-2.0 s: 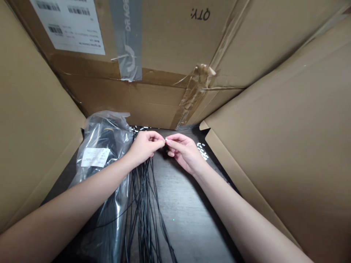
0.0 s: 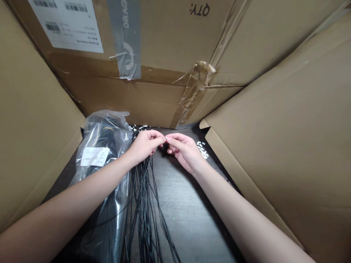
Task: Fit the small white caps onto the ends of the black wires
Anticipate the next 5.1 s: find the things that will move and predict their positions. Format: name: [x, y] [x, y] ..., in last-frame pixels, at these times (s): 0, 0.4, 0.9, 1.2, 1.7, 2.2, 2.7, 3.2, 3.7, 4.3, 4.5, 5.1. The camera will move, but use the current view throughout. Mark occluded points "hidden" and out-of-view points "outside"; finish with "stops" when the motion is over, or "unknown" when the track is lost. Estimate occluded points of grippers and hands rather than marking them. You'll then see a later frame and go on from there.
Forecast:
thin black wire: [129, 203] [128, 201] [128, 201] [127, 199] [126, 194] [126, 194] [126, 194] [126, 194] [126, 196] stops

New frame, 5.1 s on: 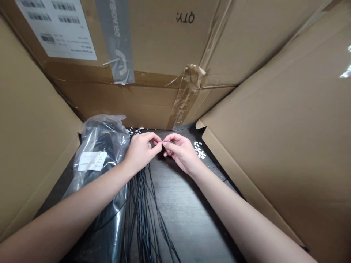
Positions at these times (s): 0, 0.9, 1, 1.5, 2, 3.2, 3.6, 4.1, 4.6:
thin black wire: [126, 202] [124, 190] [124, 190] [126, 201] stops

